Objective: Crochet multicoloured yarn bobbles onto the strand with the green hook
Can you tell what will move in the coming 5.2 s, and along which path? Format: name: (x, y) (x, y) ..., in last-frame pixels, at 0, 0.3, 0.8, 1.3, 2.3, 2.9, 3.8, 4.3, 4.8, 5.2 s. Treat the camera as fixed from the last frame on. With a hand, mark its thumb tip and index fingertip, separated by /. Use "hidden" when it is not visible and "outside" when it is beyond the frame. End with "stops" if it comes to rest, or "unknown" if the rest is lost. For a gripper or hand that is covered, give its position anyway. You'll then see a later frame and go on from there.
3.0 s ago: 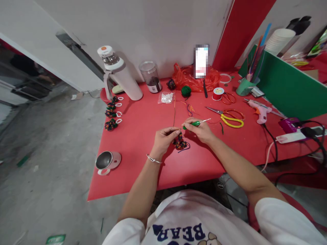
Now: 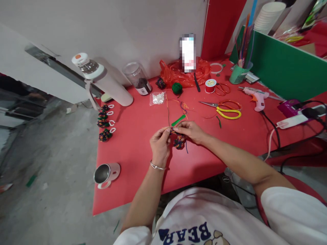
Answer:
green crochet hook: (178, 120) (179, 121) (179, 121) (181, 123) (180, 122) (180, 123) (182, 123) (183, 124) stops

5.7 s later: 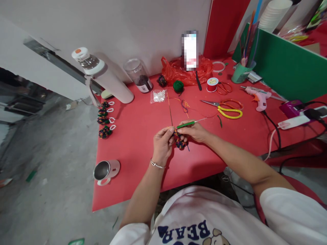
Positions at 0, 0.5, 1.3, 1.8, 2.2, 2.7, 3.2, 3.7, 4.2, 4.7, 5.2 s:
green crochet hook: (186, 125) (191, 125) (188, 127) (190, 122) (192, 121) (188, 135) (189, 122) (186, 132) (187, 133) stops
multicoloured crocheted bobble strand: (179, 140) (180, 140) (178, 140) (180, 145) (180, 145) (173, 137) (173, 145) (172, 142) (177, 141) (175, 139) (176, 142)
left hand: (174, 128)/(173, 130) (176, 130)/(174, 130) (174, 130)/(172, 125) (178, 138)/(178, 134) (176, 134)/(175, 131) (170, 132)/(170, 127) (174, 136)/(174, 132) (171, 130)/(170, 126) (174, 131)/(170, 124) (172, 129)/(166, 121) (171, 131)/(169, 124)
right hand: (177, 131)/(179, 132) (177, 128)/(174, 127) (177, 128)/(173, 126) (182, 126)/(182, 131) (181, 125)/(179, 130) (177, 136)/(170, 134) (179, 126)/(179, 130) (177, 133)/(170, 131) stops

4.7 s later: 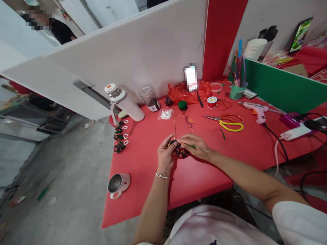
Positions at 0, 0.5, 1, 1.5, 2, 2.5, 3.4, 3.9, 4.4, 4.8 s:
green crochet hook: (192, 146) (193, 144) (195, 140) (196, 137) (192, 147) (195, 141) (192, 142) (194, 136) (194, 134) (194, 133)
left hand: (178, 142)/(173, 135) (177, 144)/(176, 138) (175, 147)/(175, 140) (176, 149)/(177, 142) (179, 143)/(175, 136) (174, 149)/(177, 140) (182, 147)/(179, 140) (178, 144)/(177, 139) (177, 143)/(177, 140) (180, 146)/(178, 138)
right hand: (182, 146)/(176, 142) (183, 148)/(177, 143) (185, 146)/(180, 143) (187, 141)/(183, 143) (182, 147)/(177, 143) (185, 146)/(180, 143) (184, 145)/(178, 144) (184, 139)/(180, 141) (187, 134)/(184, 139) (188, 133)/(185, 137)

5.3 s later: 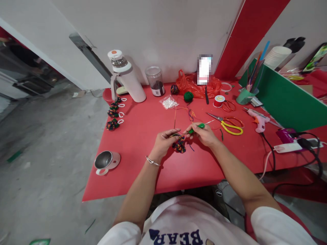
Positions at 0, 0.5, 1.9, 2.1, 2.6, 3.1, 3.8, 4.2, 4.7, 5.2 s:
green crochet hook: (198, 127) (198, 130) (200, 129) (197, 130) (195, 136) (189, 139) (196, 137) (196, 137) (200, 133) (194, 136)
left hand: (182, 138)/(180, 131) (180, 137)/(179, 131) (178, 139)/(179, 133) (180, 138)/(180, 132) (178, 133)/(177, 128) (178, 132)/(176, 125) (175, 133)/(174, 126) (173, 134)/(174, 127) (175, 139)/(179, 134) (179, 132)/(175, 125)
right hand: (192, 125)/(187, 131) (188, 129)/(184, 133) (190, 127)/(187, 132) (189, 128)/(185, 131) (183, 137)/(179, 135) (181, 141)/(176, 136) (184, 139)/(180, 133) (184, 140)/(180, 135) (189, 137)/(185, 137) (183, 136)/(178, 133)

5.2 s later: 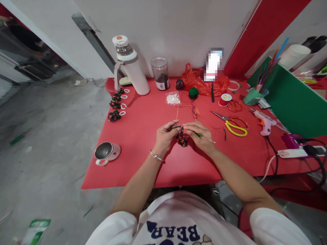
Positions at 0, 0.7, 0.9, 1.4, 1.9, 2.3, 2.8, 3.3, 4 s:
green crochet hook: (198, 134) (202, 128) (202, 129) (193, 140) (203, 130) (198, 133) (193, 140) (202, 134) (202, 132)
left hand: (183, 129)/(179, 121) (183, 133)/(182, 130) (182, 133)/(181, 129) (179, 130)/(179, 126) (180, 135)/(181, 130) (182, 132)/(181, 129) (183, 128)/(179, 122) (179, 130)/(179, 124) (177, 132)/(180, 126)
right hand: (187, 133)/(182, 129) (195, 126)/(190, 129) (193, 129)/(189, 132) (184, 138)/(179, 135) (191, 128)/(188, 132) (188, 131)/(183, 129) (183, 137)/(179, 132) (188, 135)/(184, 130) (189, 132)/(186, 131)

